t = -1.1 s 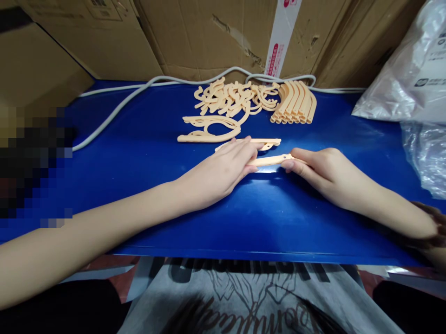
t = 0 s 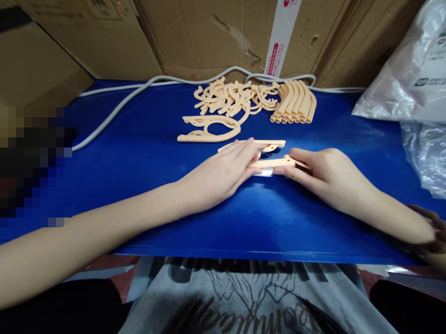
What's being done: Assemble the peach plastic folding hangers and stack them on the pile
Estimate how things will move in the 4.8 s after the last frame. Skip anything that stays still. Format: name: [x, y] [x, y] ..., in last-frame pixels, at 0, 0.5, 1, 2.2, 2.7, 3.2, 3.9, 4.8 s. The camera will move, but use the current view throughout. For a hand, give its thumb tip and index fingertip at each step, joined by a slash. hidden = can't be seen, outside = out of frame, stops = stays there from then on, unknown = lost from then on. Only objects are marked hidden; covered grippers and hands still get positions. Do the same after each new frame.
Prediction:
peach plastic folding hanger: [255, 156] [254, 155] [255, 157] [252, 153] [251, 154] [252, 157] [261, 163] [255, 166]
left hand: [259, 167]/[263, 159] [258, 166]/[260, 162] [259, 165]/[266, 159] [260, 169]/[259, 167] [259, 169]/[259, 167] [258, 170]/[261, 170] [263, 174]/[260, 173] [250, 155]/[256, 146]
right hand: [275, 164]/[299, 175] [278, 162]/[299, 177] [279, 171]/[299, 174] [274, 160]/[301, 172] [278, 159]/[298, 174] [282, 169]/[296, 173] [280, 186]/[305, 186] [274, 200]/[279, 163]

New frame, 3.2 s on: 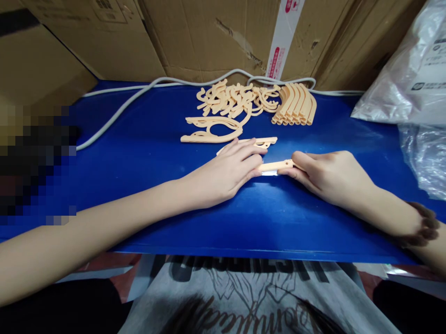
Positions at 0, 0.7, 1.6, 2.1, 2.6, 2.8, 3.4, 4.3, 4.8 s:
peach plastic folding hanger: [254, 158] [263, 164] [257, 166] [256, 168] [254, 160] [255, 160] [255, 160] [255, 163] [264, 166]
left hand: [260, 171]/[262, 171] [264, 175]/[261, 174] [252, 156]/[257, 147] [254, 159]/[255, 149] [251, 163]/[257, 156] [252, 165]/[258, 159] [254, 163]/[259, 161] [236, 154]/[260, 161] [252, 178]/[263, 147]
right hand: [283, 170]/[297, 174] [281, 186]/[306, 186] [276, 200]/[280, 164] [277, 196]/[265, 186] [274, 175]/[259, 170] [274, 174]/[259, 169] [276, 172]/[265, 168] [282, 158]/[278, 153] [274, 187]/[266, 158]

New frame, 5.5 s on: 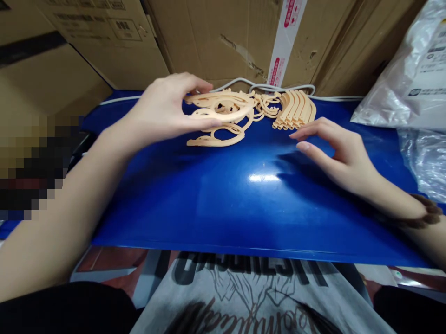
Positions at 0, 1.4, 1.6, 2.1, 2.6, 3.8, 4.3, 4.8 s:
peach plastic folding hanger: [220, 107] [219, 131] stops
left hand: [224, 124]/[213, 93] [219, 145]/[227, 121] [221, 145]/[229, 123] [227, 145]/[229, 120] [223, 149]/[218, 113] [202, 142]/[205, 116] [207, 142]/[205, 113] [207, 143]/[205, 114]
right hand: [297, 147]/[289, 144] [283, 162]/[277, 161] [283, 162]/[276, 162] [283, 163]/[276, 162] [283, 164]/[276, 161] [283, 166]/[277, 163] stops

